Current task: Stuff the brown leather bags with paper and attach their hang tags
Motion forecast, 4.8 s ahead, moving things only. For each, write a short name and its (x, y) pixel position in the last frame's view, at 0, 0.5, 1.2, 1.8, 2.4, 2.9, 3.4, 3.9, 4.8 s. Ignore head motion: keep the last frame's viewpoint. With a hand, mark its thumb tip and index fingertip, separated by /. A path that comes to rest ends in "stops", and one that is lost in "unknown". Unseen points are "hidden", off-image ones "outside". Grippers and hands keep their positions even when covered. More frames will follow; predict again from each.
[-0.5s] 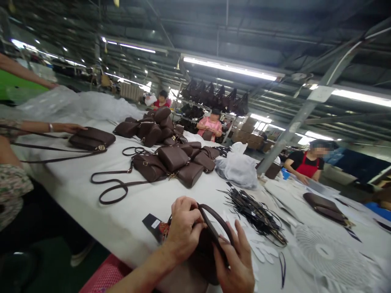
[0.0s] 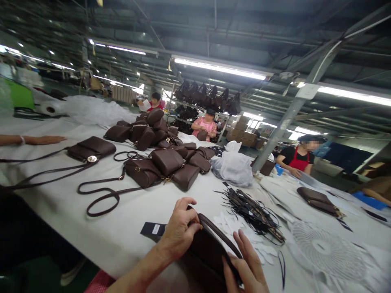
brown leather bag with gold charm: (208, 256) (214, 262) (210, 262) (211, 264) (218, 269) (217, 260) (224, 261) (228, 263) (223, 271)
left hand: (195, 228)/(199, 232) (198, 228)/(198, 233) (197, 222)/(198, 227) (202, 223)/(206, 220) (210, 228)/(216, 232) (208, 220)/(211, 225) (206, 220)/(215, 228) (216, 232)/(215, 238) (214, 230)/(213, 241)

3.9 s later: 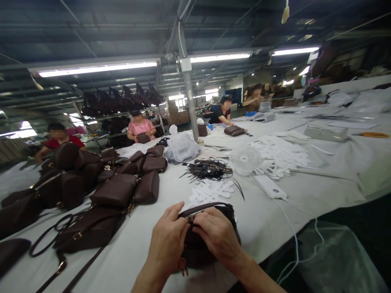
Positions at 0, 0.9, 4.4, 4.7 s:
brown leather bag with gold charm: (203, 236) (204, 245) hidden hidden
brown leather bag with long strap: (147, 188) (147, 188) (144, 202) (134, 230)
left hand: (184, 222)/(188, 227) (181, 223)/(184, 233) (123, 261)/(128, 248) (136, 245)/(124, 243)
right hand: (196, 226)/(193, 226) (196, 223)/(202, 223) (162, 201)/(165, 204) (160, 237)/(167, 237)

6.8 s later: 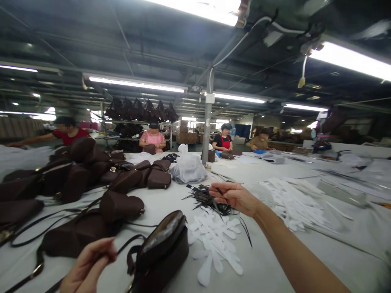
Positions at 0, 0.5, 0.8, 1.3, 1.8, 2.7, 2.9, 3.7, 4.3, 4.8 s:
brown leather bag with long strap: (161, 252) (161, 252) (161, 252) (161, 252) (161, 252) (157, 264) (152, 268) (120, 286) stops
black hang tag with gold lettering: (219, 202) outside outside outside hidden hidden hidden outside outside (126, 286)
right hand: (225, 199)/(213, 186) (195, 269)/(190, 272) (161, 281)/outside outside (137, 289)/outside (138, 264)/(143, 267) (139, 261)/(142, 265) (130, 263)/(126, 270) (129, 260)/(132, 270) outside

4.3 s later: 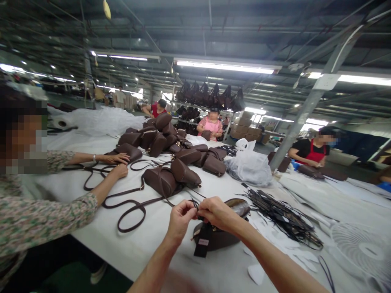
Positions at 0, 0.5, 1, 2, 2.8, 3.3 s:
brown leather bag with long strap: (220, 228) (220, 228) (220, 228) (220, 228) (238, 232) (238, 236)
black hang tag with gold lettering: (203, 243) (201, 227) (200, 209) hidden (156, 224) (172, 253)
left hand: (197, 211)/(194, 212) (189, 213)/(188, 213) (192, 208)/(193, 200) (195, 212)/(194, 219) (153, 216)/(153, 217) (206, 208)/(203, 210)
right hand: (200, 212)/(202, 220) (207, 247)/(199, 245) (202, 208)/(198, 208) (194, 218)/(194, 219) (221, 222)/(222, 214) (221, 231)/(222, 224)

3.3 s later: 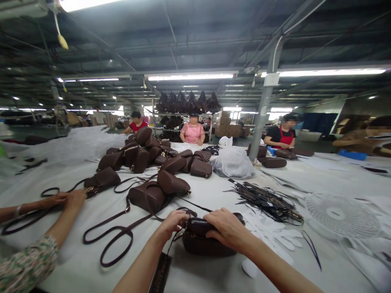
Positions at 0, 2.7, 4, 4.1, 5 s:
brown leather bag with long strap: (211, 236) (173, 235) (161, 226) (163, 224) (166, 224)
black hang tag with gold lettering: (161, 274) (141, 246) (133, 241) (134, 240) (138, 239)
left hand: (192, 215)/(190, 218) (166, 160)/(165, 156) (173, 156)/(170, 167) (179, 159)/(179, 169) (144, 153)/(141, 165)
right hand: (208, 235)/(208, 227) (244, 197)/(241, 193) (185, 169)/(190, 174) (179, 165)/(184, 170) (200, 179)/(200, 184)

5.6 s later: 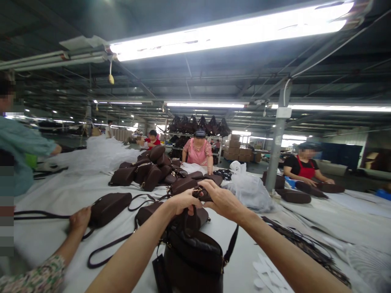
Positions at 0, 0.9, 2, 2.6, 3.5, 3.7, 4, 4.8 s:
brown leather bag with long strap: (194, 260) (193, 266) (225, 267) (226, 271) (224, 268) (223, 269) (222, 269) (214, 274)
black hang tag with gold lettering: (159, 273) (162, 278) (191, 274) (192, 276) (191, 276) (188, 276) (185, 277) (173, 277)
white paper strip: hidden hidden hidden outside (311, 272) (328, 280) (319, 281) (228, 252)
left hand: (203, 208)/(205, 199) (199, 217)/(205, 206) (221, 221)/(213, 224) (216, 219)/(212, 223) stops
right hand: (206, 201)/(199, 187) (212, 206)/(193, 185) (244, 214)/(235, 200) outside (308, 267)/(312, 277) (329, 275)/(330, 283) (324, 277)/(320, 288) (231, 247)/(225, 256)

